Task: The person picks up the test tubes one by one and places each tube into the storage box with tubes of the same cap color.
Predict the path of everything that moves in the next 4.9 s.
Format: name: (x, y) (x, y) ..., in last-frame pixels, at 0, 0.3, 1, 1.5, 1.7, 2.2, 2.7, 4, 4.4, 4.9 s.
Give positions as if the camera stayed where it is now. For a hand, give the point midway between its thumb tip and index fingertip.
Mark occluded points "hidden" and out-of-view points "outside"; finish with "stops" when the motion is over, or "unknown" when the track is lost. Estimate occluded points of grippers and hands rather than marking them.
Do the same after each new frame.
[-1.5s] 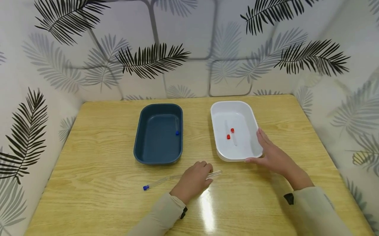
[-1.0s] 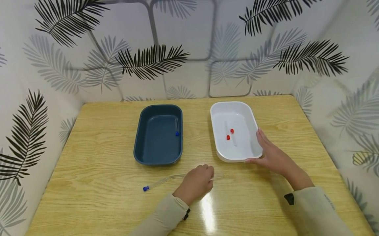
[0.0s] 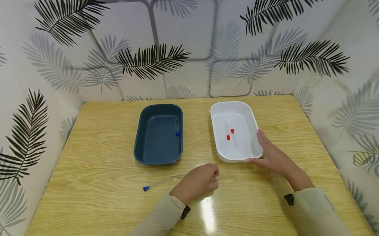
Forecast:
red-capped test tube: (215, 178) (221, 167) (226, 134) (233, 119) (236, 118) (240, 119) (240, 122) (245, 130) (244, 130) (242, 133)
left hand: (214, 174) (219, 166) (225, 134) (231, 116) (235, 116) (238, 116) (239, 119) (243, 130) stops

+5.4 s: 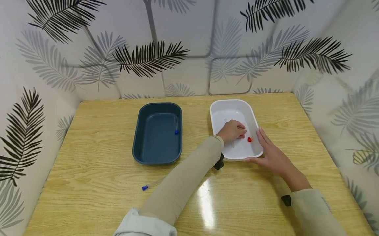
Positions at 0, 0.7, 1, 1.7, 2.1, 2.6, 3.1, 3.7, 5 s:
left hand: (242, 130) (245, 121) (239, 121) (193, 126) (164, 129) (148, 142) (150, 146) (149, 146) unknown

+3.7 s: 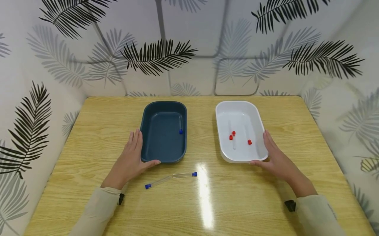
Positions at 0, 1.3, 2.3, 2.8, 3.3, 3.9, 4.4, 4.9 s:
right hand: (253, 145) (250, 140) (211, 161) (198, 167) (186, 170) (184, 173) (186, 174) (189, 174)

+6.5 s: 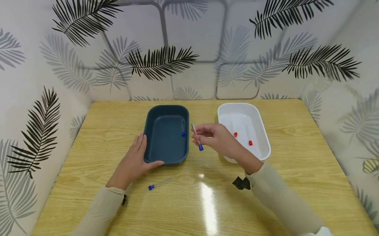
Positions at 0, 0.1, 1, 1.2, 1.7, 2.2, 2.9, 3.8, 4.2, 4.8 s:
blue-capped test tube: (197, 138) (194, 134) (166, 112) (164, 110) (163, 117) (163, 123) (161, 132) (157, 135) (153, 136) (153, 136)
right hand: (195, 134) (192, 129) (167, 108) (165, 107) (165, 115) (164, 121) (163, 129) (160, 132) stops

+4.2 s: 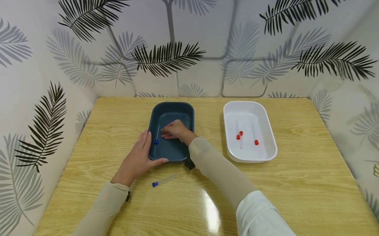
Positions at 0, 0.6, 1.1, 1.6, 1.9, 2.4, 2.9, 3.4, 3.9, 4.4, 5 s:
right hand: (166, 129) (166, 129) (165, 127) (168, 127) (178, 132) (191, 153) (187, 172) (174, 176) (163, 178) (162, 178) (165, 178)

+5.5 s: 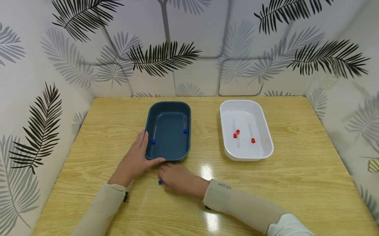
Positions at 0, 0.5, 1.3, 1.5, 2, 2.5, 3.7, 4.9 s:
blue-capped test tube: (168, 179) (171, 179) (180, 179) (184, 174) (191, 140) (188, 126) (164, 101) (163, 111)
right hand: (166, 175) (169, 175) (177, 176) (179, 167) (189, 133) (186, 118) (166, 95) (166, 107)

